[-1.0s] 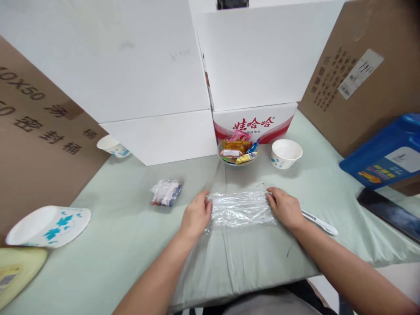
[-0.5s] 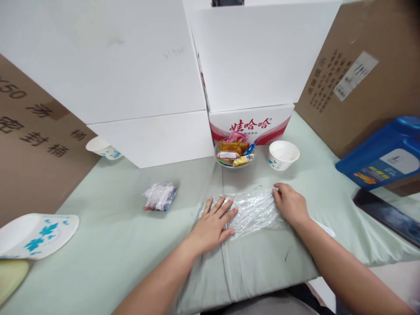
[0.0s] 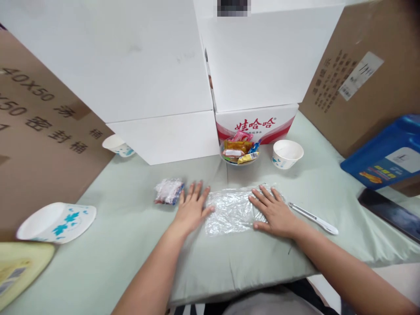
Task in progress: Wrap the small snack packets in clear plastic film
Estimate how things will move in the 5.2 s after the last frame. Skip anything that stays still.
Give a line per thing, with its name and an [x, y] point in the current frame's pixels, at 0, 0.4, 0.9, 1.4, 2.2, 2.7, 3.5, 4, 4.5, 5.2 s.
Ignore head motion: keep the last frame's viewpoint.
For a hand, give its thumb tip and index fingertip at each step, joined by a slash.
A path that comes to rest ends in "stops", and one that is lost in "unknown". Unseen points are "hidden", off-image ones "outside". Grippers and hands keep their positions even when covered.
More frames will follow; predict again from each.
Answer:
clear plastic film sheet: [235, 210] [244, 208] [246, 203] [242, 200] [240, 196] [257, 247] [251, 218] [248, 218] [246, 210] [244, 205]
left hand: [215, 206]/[213, 190] [224, 245]/[223, 226] [210, 216]/[213, 218] [210, 199]/[209, 196] [220, 204]/[221, 193] [246, 248]/[256, 235] [244, 251]/[252, 239] [242, 237]/[244, 222] [240, 228]/[242, 228] [238, 226]/[243, 207]
right hand: [253, 226]/[248, 198] [262, 223]/[261, 195] [286, 222]/[280, 220] [276, 191]/[272, 186] [270, 214]/[265, 202] [290, 296]/[277, 295] [248, 202]/[247, 201] [248, 199]/[247, 198] [244, 237]/[239, 218] [252, 199]/[252, 201]

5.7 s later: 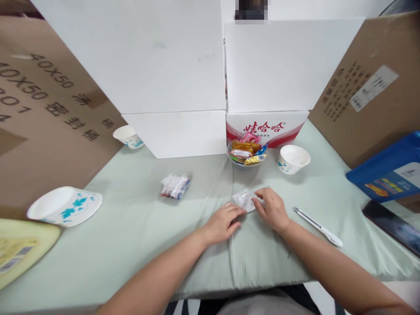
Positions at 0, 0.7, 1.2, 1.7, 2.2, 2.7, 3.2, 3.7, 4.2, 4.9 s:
clear plastic film sheet: [247, 199] [237, 198] [265, 190] hidden hidden hidden hidden hidden hidden hidden
clear plastic film sheet: [175, 185] [175, 185] [175, 185] [167, 186] [225, 194] [240, 213] [242, 218] [243, 209] [254, 215] [246, 232]
red-brown and blue snack packets: [175, 188] [175, 188] [175, 188] [167, 190] [225, 197] [238, 217] [241, 221] [240, 216] [248, 217] [248, 214]
white pen-style craft knife: [318, 227] [318, 227] [318, 227] [318, 227] [312, 226] [256, 227] [301, 222] [326, 249] stops
left hand: [240, 223]/[249, 214] [233, 214]/[238, 207] [230, 214]/[236, 208] [202, 190]/[199, 177] [221, 204]/[226, 188] [237, 232]/[235, 192] [237, 221]/[238, 214] [223, 208]/[219, 205] [228, 230]/[233, 233] [230, 218]/[234, 201]
right hand: [253, 199]/[253, 198] [235, 233]/[231, 201] [266, 195]/[259, 192] [277, 162]/[284, 162] [302, 215]/[297, 204] [264, 229]/[250, 220] [298, 218]/[294, 207] [274, 205]/[271, 204] [289, 224]/[287, 205] [266, 221]/[262, 206]

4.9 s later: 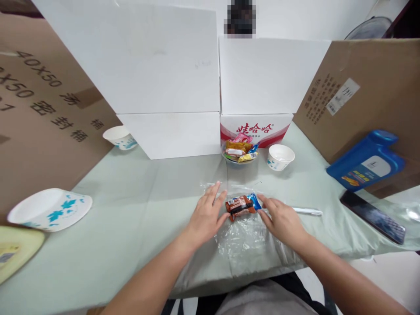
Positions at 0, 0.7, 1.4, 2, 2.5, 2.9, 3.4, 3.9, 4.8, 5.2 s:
clear plastic film sheet: [241, 223] [250, 227] [239, 233] [242, 222] [246, 218] [244, 210] [235, 205] [248, 206] [244, 210] [244, 208]
red-brown and blue snack packets: [243, 206] [260, 149] [241, 147] stops
left hand: [226, 212]/[229, 195] [230, 241]/[232, 204] [228, 215]/[227, 194] [221, 205]/[219, 198] [220, 252]/[222, 256] [219, 206]/[217, 201] [203, 190]/[204, 183] [234, 225]/[236, 202] [208, 228]/[209, 230] [210, 201]/[209, 203]
right hand: [259, 212]/[255, 199] [262, 155]/[257, 142] [244, 226]/[241, 203] [262, 215]/[257, 194] [293, 248]/[286, 248] [278, 203]/[274, 203] [264, 194]/[264, 194] [280, 189]/[278, 187] [286, 232]/[278, 229] [283, 209]/[280, 208]

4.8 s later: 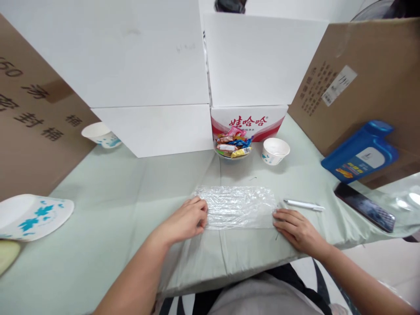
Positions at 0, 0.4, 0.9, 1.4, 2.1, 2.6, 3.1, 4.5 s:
clear plastic film sheet: [238, 207] [238, 205] [234, 205] [243, 219] [239, 204] [238, 205] [232, 206] [231, 201]
left hand: [200, 227]/[201, 230] [202, 200]/[201, 202] [197, 192]/[196, 190] [234, 235]/[241, 220] [229, 236]/[240, 211] [231, 240]/[245, 227] [224, 215]/[232, 207] [219, 213]/[227, 210]
right hand: [280, 228]/[273, 225] [278, 205]/[274, 203] [270, 200]/[268, 197] [276, 227]/[268, 224] [241, 185]/[240, 184] [236, 188]/[234, 183] [231, 198]/[225, 182] [237, 194]/[235, 193]

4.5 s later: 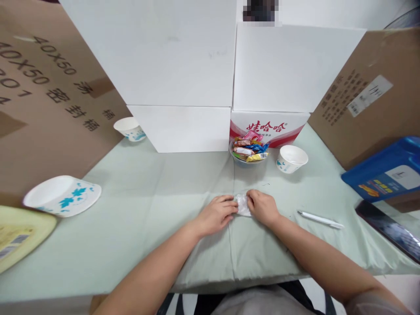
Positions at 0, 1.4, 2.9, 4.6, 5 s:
bowl of colorful snacks: [249, 151] [249, 151] [316, 138] [310, 139] [310, 139]
white paper cup with teal print: [291, 159] [290, 155] [319, 119] stops
white paper cup with teal print: [130, 129] [130, 129] [130, 129] [112, 145] [102, 169]
white rounded rectangular tray: hidden hidden hidden [142, 137] [133, 146]
bunch of blue and yellow snack packets: hidden hidden hidden [128, 120] [117, 135]
left hand: [230, 215]/[239, 213] [229, 201]/[230, 203] [228, 204]/[231, 204] [145, 137]/[140, 134] [137, 151]/[131, 148]
right hand: [249, 198]/[247, 197] [284, 163]/[286, 159] [304, 155]/[310, 148] unknown

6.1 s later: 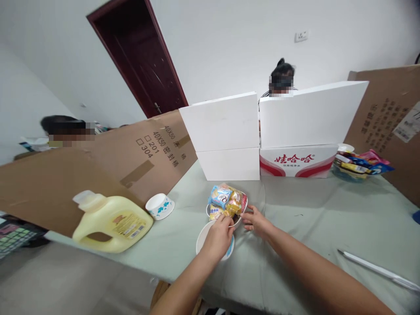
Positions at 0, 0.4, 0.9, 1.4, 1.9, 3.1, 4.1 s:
white paper cup with teal print: [213, 242] [223, 249] [227, 257] [227, 257] [227, 257] [227, 257] [337, 205]
white rounded rectangular tray: [227, 211] [227, 210] [228, 217] [245, 193] [252, 184] [285, 192] [284, 192]
film-wrapped dark snack packet: hidden hidden hidden hidden [251, 195] [246, 190] [244, 186]
left hand: [230, 228]/[233, 229] [241, 263]/[247, 236] [230, 215]/[234, 188] [223, 204]/[223, 185] [237, 213]/[231, 187] [247, 200]/[248, 185] [254, 191]/[250, 180]
right hand: [239, 213]/[244, 207] [233, 218]/[237, 215] [239, 214]/[238, 211] [238, 189]/[239, 185] [243, 181]/[244, 175] [305, 195]/[305, 199] [340, 220]/[342, 217]

